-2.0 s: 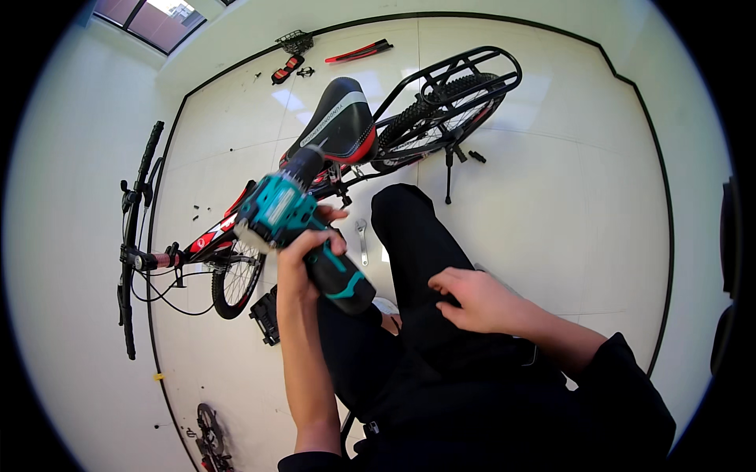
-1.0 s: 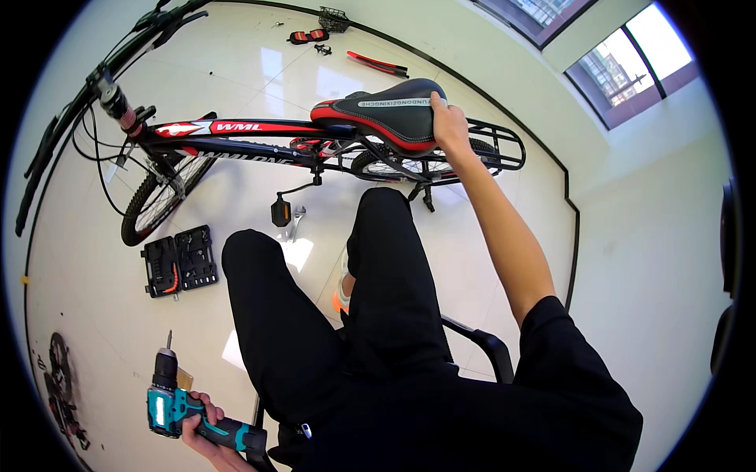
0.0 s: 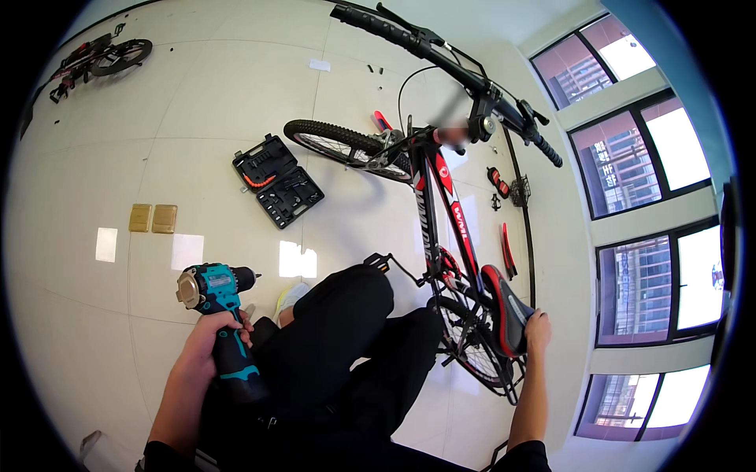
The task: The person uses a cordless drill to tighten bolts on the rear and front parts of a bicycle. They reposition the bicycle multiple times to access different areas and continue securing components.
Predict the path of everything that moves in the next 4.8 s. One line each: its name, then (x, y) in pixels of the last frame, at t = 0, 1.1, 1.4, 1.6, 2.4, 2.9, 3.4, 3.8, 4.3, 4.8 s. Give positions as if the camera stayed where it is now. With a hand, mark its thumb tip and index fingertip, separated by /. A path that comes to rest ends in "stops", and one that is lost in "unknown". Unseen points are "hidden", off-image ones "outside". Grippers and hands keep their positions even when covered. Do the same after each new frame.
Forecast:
left hand: (234, 324)/(242, 319) (220, 305)/(229, 303) (214, 302)/(222, 299) (215, 302)/(224, 300) (219, 308)/(227, 306) (223, 309)/(230, 306) stops
right hand: (539, 310)/(540, 318) (516, 328)/(520, 326) (536, 294)/(534, 292) (525, 291)/(522, 284) (516, 276)/(514, 280) (522, 290)/(524, 287) (527, 289)/(524, 287) (518, 274)/(515, 282) stops

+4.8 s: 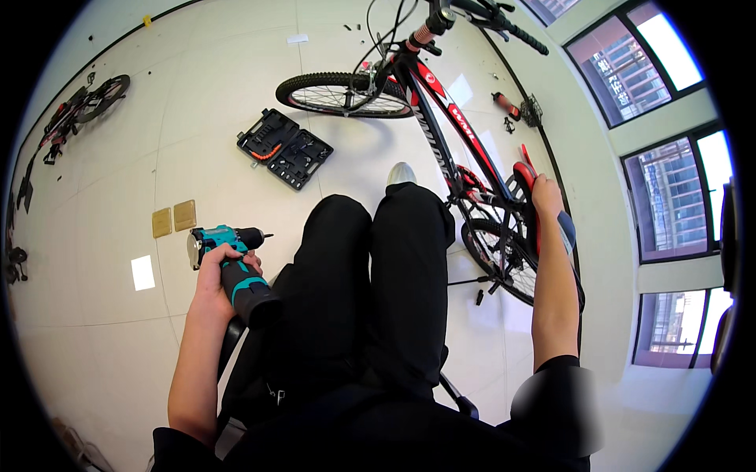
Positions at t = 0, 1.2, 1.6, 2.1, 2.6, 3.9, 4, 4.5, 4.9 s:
teal and black cordless drill: (230, 257) (225, 258) (218, 253) (216, 255) (212, 256) (215, 252) (217, 250) stops
black and red WML bicycle: (458, 144) (469, 145) (476, 146) (487, 154) (507, 155) (505, 159) (507, 156) (507, 196) (509, 194)
left hand: (237, 253)/(248, 251) (230, 253)/(240, 252) (220, 250)/(230, 248) (214, 251)/(225, 249) (211, 253)/(221, 251) (214, 251)/(224, 249) (216, 250)/(226, 248) (215, 247)/(226, 244) (221, 243)/(231, 241)
right hand: (542, 176)/(542, 184) (538, 176)/(538, 184) (539, 178)/(541, 186) (542, 177)/(542, 184) (550, 186)/(550, 193) (542, 181)/(543, 190) (542, 179)/(544, 187) (528, 227)/(553, 215) (524, 221)/(546, 209)

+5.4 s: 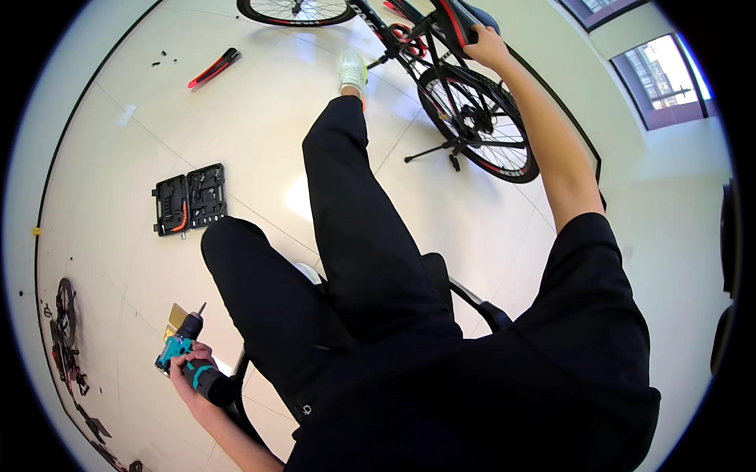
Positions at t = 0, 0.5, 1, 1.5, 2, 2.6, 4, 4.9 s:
teal and black cordless drill: (187, 354) (189, 356) (188, 358) (188, 355) (187, 352) (187, 350) (183, 345) (154, 268)
black and red WML bicycle: (402, 21) (389, 21) (391, 17) (399, 21) (425, 36) (443, 44) (440, 41) (443, 47)
left hand: (183, 356)/(192, 341) (186, 358)/(195, 345) (185, 358)/(194, 344) (184, 354)/(194, 340) (182, 353)/(193, 337) (178, 350)/(192, 334) (171, 344)/(187, 326) (148, 262)/(164, 254)
right hand: (467, 44)/(472, 27) (467, 45)/(475, 25) (470, 50)/(477, 30) (506, 90)/(527, 72) (530, 183)/(531, 149) (535, 188)/(540, 158) (535, 193)/(536, 163) (533, 194)/(538, 160)

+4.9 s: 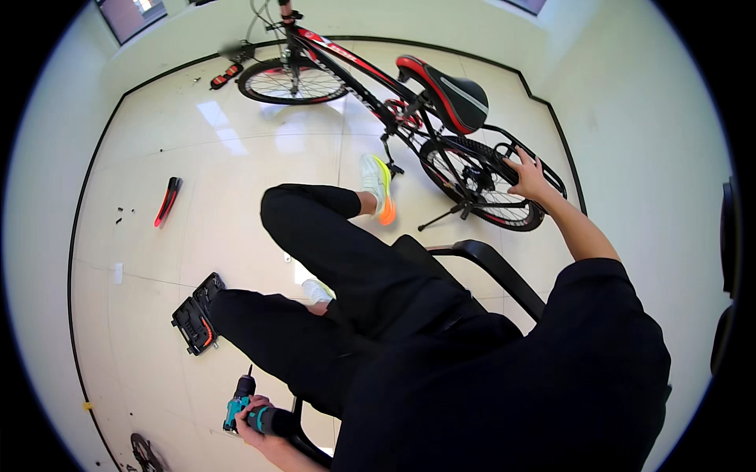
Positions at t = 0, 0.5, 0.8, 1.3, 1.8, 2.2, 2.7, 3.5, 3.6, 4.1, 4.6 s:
teal and black cordless drill: (248, 411) (243, 413) (241, 409) (240, 408) (239, 407) (239, 408) (244, 417) (235, 387) (232, 383) (207, 311) (216, 142)
black and red WML bicycle: (380, 90) (376, 84) (381, 88) (379, 87) (380, 88) (377, 89) (375, 89) (388, 78) (386, 70) (366, 84) (366, 84)
left hand: (242, 410)/(247, 395) (254, 410)/(252, 394) (250, 413)/(246, 396) (249, 410)/(247, 392) (249, 407)/(248, 391) (247, 406)/(247, 393) (248, 416)/(245, 401) (247, 383)/(245, 373) (247, 380)/(243, 369) (237, 307)/(227, 289) (234, 145)/(239, 143)
right hand: (513, 192)/(506, 160) (483, 139)/(481, 138) (503, 162)/(501, 159) (473, 165)/(478, 170) (523, 173)/(536, 162) (513, 188)/(525, 143) (514, 182)/(506, 157) (505, 180)/(509, 155) (506, 180)/(510, 156) (366, 163)/(353, 145) (255, 179)/(249, 180)

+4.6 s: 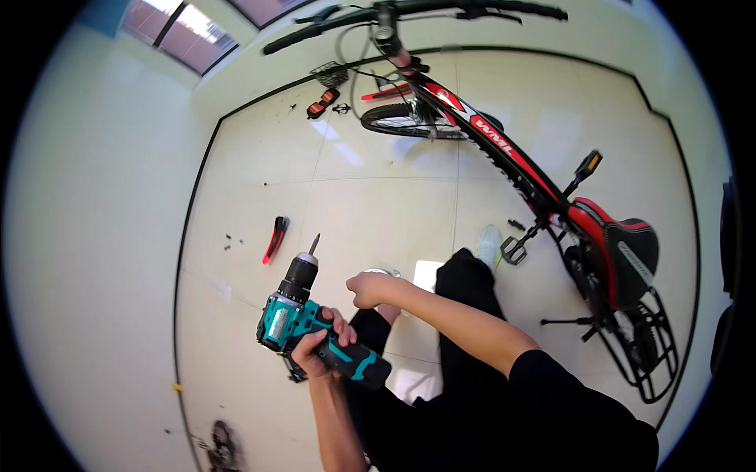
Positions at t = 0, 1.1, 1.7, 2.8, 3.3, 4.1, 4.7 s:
teal and black cordless drill: (301, 324) (395, 171) (393, 163) (384, 163) stops
left hand: (322, 333)/(330, 316) (432, 167)/(425, 155) (431, 157)/(421, 144) (422, 157)/(412, 143) (427, 154)/(419, 143) (426, 153)/(416, 138) (425, 154)/(414, 139)
right hand: (363, 300)/(358, 292) (426, 164)/(416, 181) (420, 160)/(415, 174) (406, 165)/(407, 170) stops

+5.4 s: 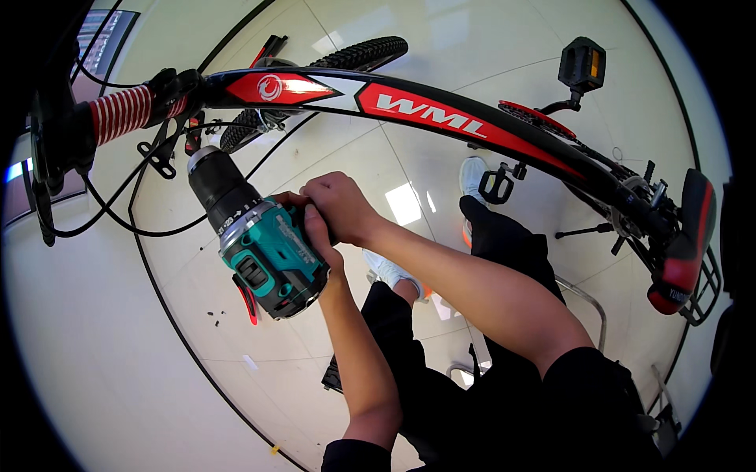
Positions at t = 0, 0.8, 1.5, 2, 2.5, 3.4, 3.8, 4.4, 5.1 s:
teal and black cordless drill: (266, 248) (269, 242) (258, 241) (264, 241) (260, 242) (250, 243) (232, 255) (243, 243) (248, 249)
left hand: (312, 210)/(281, 196) (314, 205)/(281, 188) (307, 202)/(268, 186) (316, 202)/(284, 185) (312, 203)/(278, 188) (308, 210)/(284, 188) (296, 231)/(273, 202) (306, 216)/(278, 189) (308, 217)/(284, 198)

